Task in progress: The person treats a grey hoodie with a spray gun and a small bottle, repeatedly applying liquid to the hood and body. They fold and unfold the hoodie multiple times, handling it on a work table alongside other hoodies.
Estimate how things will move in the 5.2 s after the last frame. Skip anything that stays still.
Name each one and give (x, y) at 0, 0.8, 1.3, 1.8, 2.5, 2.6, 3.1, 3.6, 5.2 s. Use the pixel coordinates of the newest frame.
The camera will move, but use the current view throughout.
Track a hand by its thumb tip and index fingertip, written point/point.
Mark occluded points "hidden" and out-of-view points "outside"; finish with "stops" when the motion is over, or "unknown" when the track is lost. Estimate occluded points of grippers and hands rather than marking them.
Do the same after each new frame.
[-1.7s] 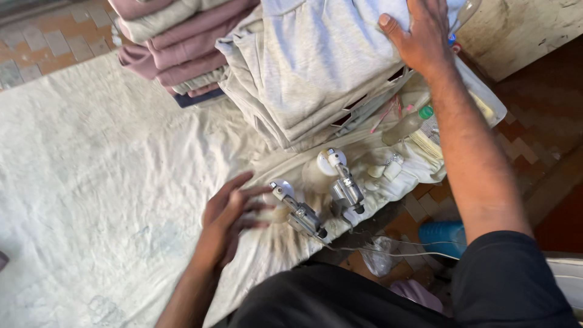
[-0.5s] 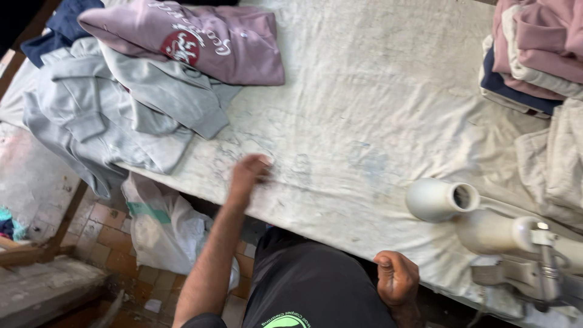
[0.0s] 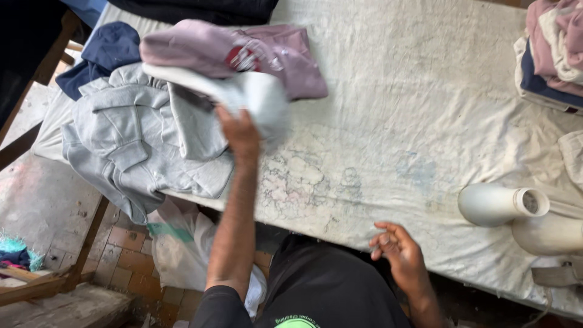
grey USA hoodie: (232, 105) (379, 176) (362, 174) (344, 163) (370, 149) (355, 161) (347, 163) (335, 178) (353, 146)
pink Scotland hoodie: (241, 55) (303, 131) (303, 119) (203, 71) (202, 85) stops
left hand: (244, 107)/(225, 98) (321, 207)/(305, 146) (302, 127)/(289, 107) (236, 129)/(229, 106) (394, 292)/(442, 251) (370, 281)/(397, 244) (296, 128)/(272, 114) (237, 215)/(249, 200) (233, 41)/(215, 14)
right hand: (384, 233)/(376, 221) (355, 203)/(348, 201) (365, 199)/(352, 193) (380, 201)/(371, 191) (424, 183)/(408, 170) (425, 204)/(411, 194) (376, 228)/(386, 215) (370, 247)/(371, 239) (582, 130)/outside

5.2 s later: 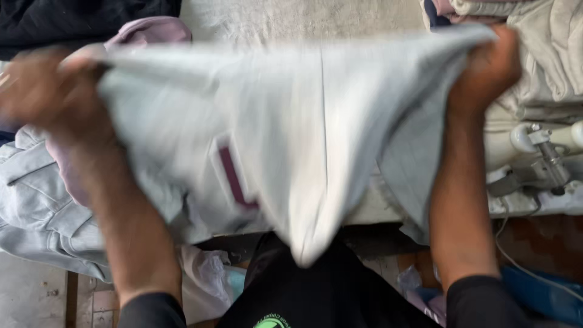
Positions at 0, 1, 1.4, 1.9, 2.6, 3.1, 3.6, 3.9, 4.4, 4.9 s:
grey USA hoodie: (282, 132) (304, 146) (299, 161) (301, 175) (307, 173) (308, 162) (310, 166) (307, 164) (314, 169) (303, 177)
left hand: (127, 63)/(92, 39) (222, 210)/(218, 206) (231, 229)/(228, 233) (211, 241)/(209, 254) (190, 215)/(166, 217) (104, 226)/(102, 224) unknown
right hand: (475, 55)/(492, 40) (387, 210)/(380, 203) (383, 219)/(375, 219) (410, 224)/(409, 234) (332, 201)/(340, 178) unknown

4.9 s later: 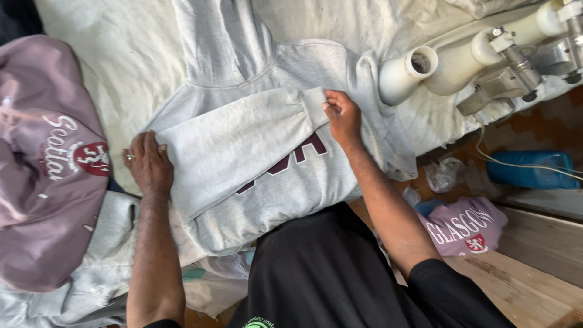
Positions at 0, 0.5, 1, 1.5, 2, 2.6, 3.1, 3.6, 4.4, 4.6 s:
grey USA hoodie: (269, 155) (262, 149) (264, 140) (267, 138) (247, 152) (257, 138) (263, 132) (262, 148) (269, 158) (254, 133)
left hand: (164, 142)/(150, 127) (304, 132)/(296, 111) (327, 131)/(315, 104) (329, 128)/(320, 99) (222, 142)/(251, 134) (186, 152)/(179, 164) (205, 247)/(204, 248) (199, 253)/(214, 258) (210, 255)/(198, 260) (144, 205)/(156, 200)
right hand: (324, 102)/(326, 93) (427, 175)/(411, 179) outside outside (474, 77)/outside (327, 116)/(334, 86) (377, 174)/(384, 166) (385, 170)/(375, 169) (391, 178)/(396, 160) (375, 105)/(366, 95)

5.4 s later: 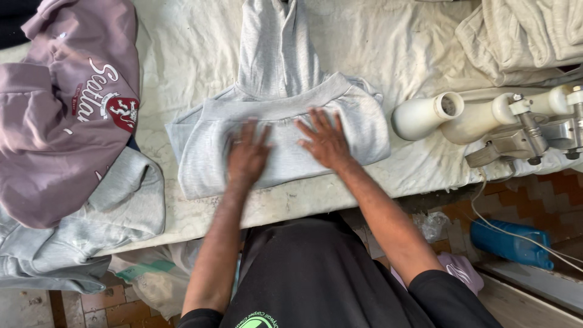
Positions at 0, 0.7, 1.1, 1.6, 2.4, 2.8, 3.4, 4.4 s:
grey USA hoodie: (282, 132) (277, 131) (292, 188) (282, 104) (282, 109) (279, 103) (280, 110) (270, 103)
left hand: (275, 146)/(266, 124) (189, 183)/(190, 187) (112, 267)/(89, 217) (217, 131)/(189, 116) (277, 183)/(256, 166) (309, 198)/(304, 175) (324, 197)/(322, 188) (321, 224)/(321, 197)
right hand: (298, 143)/(300, 117) (372, 143)/(374, 151) (505, 156)/(485, 138) (347, 115)/(356, 87) (332, 188)/(321, 186) (331, 172)/(310, 168) (342, 137)/(297, 133) (287, 120)/(275, 111)

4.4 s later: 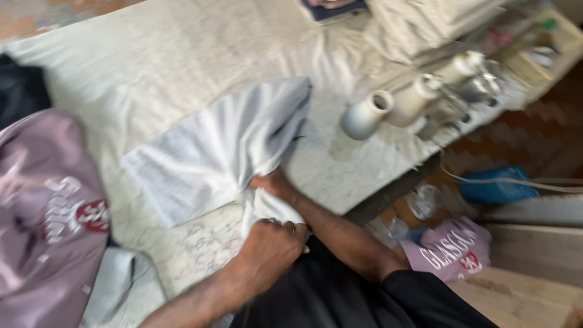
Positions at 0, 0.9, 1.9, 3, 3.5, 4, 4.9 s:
grey USA hoodie: (228, 155) (310, 197) (300, 180) (302, 172) (301, 176) (309, 176) (309, 177)
metal spray gun with white tank: (430, 105) (430, 105) (430, 105) (430, 105) (426, 108) (457, 145) (445, 150)
left hand: (311, 247)/(302, 222) (300, 240)/(300, 205) (325, 110)/(306, 116) (370, 126)/(349, 103) (364, 122)/(341, 102) (366, 134)/(346, 108) (366, 134)/(351, 112)
right hand: (247, 165)/(235, 160) (396, 248)/(345, 229) (352, 98)/(342, 99) (411, 163)/(419, 149) (415, 136)/(415, 125) (440, 187)/(444, 163) (431, 187)/(432, 167)

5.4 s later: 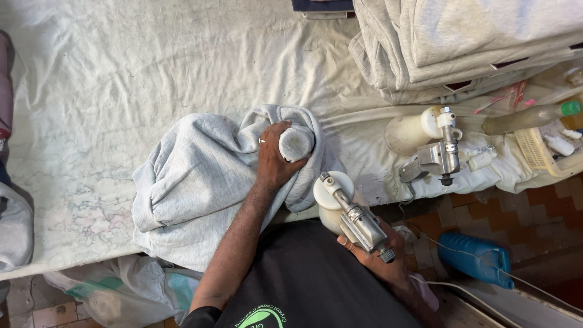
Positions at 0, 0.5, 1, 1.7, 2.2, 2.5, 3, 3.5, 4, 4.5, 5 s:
metal spray gun with white tank: (351, 214) (353, 211) (355, 212) (359, 210) (374, 184) (371, 133) (378, 135) stops
small white dropper bottle: (481, 159) (481, 159) (481, 159) (481, 159) (481, 159) (481, 159) (481, 159) (481, 159) (472, 153) (445, 169) (320, 136)
left hand: (310, 158)/(289, 124) (276, 138)/(283, 115) (273, 138)/(277, 115) (295, 150)/(273, 117) (310, 145)/(276, 113) (302, 139)/(288, 106) (294, 140)/(270, 118) (293, 140)/(266, 121) (299, 150)/(262, 113) (306, 144)/(283, 116) (315, 147)/(292, 121)
right hand: (340, 242)/(356, 221) (345, 235)/(357, 222) (348, 233)/(360, 218) (348, 234)/(358, 218) (361, 207)/(369, 199) (351, 155)/(357, 143) (421, 201)/(425, 198) (458, 176)/(471, 169) (450, 153)/(471, 149) (439, 179)/(446, 162) (318, 144)/(323, 128)

